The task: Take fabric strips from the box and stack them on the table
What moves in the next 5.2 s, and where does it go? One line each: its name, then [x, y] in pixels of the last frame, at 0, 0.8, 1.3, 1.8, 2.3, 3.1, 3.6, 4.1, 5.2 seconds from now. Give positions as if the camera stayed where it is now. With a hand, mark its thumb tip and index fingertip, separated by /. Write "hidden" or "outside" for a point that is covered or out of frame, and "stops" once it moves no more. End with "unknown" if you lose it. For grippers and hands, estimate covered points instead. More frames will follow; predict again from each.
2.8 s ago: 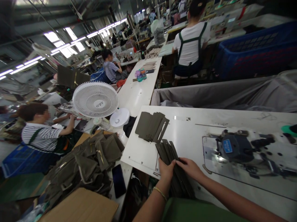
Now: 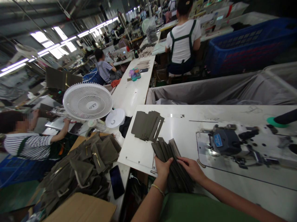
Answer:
left hand: [171, 158]/[160, 152] [171, 159]/[160, 152] [171, 159]/[160, 153] [170, 158]/[160, 153] [170, 158]/[160, 152] [168, 157]/[159, 152] [169, 157]/[160, 152] [165, 156]/[160, 153] [163, 158]/[156, 155]
right hand: [179, 160]/[176, 158] [179, 161]/[176, 159] [179, 162]/[176, 159] [179, 163]/[175, 160] [177, 162]/[174, 160] [175, 165]/[173, 160] [180, 163]/[174, 160] [178, 163]/[174, 162] [171, 164]/[171, 168]

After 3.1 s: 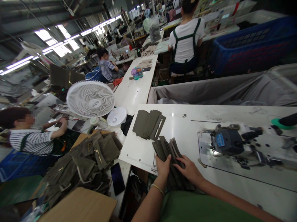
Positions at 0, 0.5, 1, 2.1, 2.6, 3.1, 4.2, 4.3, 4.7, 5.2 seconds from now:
left hand: [169, 156]/[160, 151] [170, 156]/[161, 151] [166, 155]/[160, 152] [164, 156]/[157, 153] [164, 157]/[157, 154] [164, 157]/[157, 154] [163, 158]/[157, 155] [163, 158]/[157, 155] [163, 157]/[157, 155] [165, 160]/[158, 155]
right hand: [176, 164]/[174, 159] [180, 162]/[175, 159] [179, 162]/[175, 161] [172, 163]/[172, 166] [171, 165]/[171, 165] [175, 164]/[172, 165] [174, 165]/[171, 161] stops

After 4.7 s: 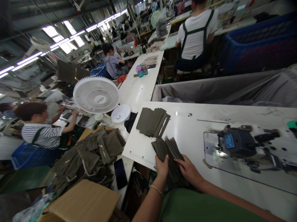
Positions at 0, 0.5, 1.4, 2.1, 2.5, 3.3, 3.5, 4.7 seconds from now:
left hand: [166, 155]/[161, 153] [168, 158]/[161, 153] [163, 162]/[155, 155] [161, 156]/[160, 153] [164, 157]/[160, 153] [165, 156]/[161, 154] [167, 157]/[160, 154] [166, 161]/[159, 155]
right hand: [179, 163]/[173, 159] [177, 164]/[174, 159] [179, 162]/[174, 158] [174, 160]/[174, 159] [175, 160]/[174, 160] [176, 160]/[174, 159] [176, 160]/[173, 159] [181, 161]/[172, 151]

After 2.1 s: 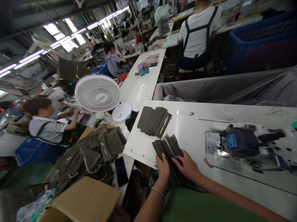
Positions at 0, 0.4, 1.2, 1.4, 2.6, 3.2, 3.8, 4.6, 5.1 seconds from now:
left hand: [162, 154]/[160, 152] [165, 156]/[161, 152] [166, 155]/[161, 152] [168, 155]/[161, 152] [166, 159]/[160, 154] [165, 160]/[158, 153] [168, 157]/[165, 152] [169, 159]/[164, 152] [166, 155]/[169, 153]
right hand: [175, 159]/[174, 158] [175, 159]/[174, 158] [176, 159]/[174, 158] [176, 158]/[174, 158] [181, 160]/[173, 150] [191, 154]/[184, 152] [175, 161]/[177, 158] [183, 157]/[176, 152] [176, 159]/[177, 158]

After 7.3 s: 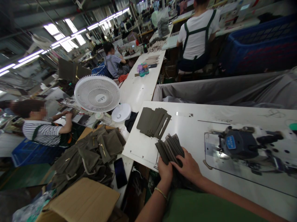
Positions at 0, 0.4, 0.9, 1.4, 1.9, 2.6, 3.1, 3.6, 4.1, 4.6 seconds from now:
left hand: [169, 163]/[166, 156] [169, 163]/[166, 156] [168, 160]/[166, 155] [164, 157]/[169, 158] [170, 156]/[170, 157] [168, 156]/[169, 157] [168, 156]/[170, 158] [166, 156]/[170, 161] [165, 154]/[170, 160] [164, 155]/[169, 161]
right hand: [174, 161]/[177, 159] [178, 161]/[178, 159] [181, 161]/[174, 158] [172, 162]/[175, 160] [174, 161]/[176, 161] [178, 162]/[176, 160] [179, 160]/[172, 157] [172, 165]/[174, 160] [179, 161]/[173, 156] [177, 161]/[174, 159]

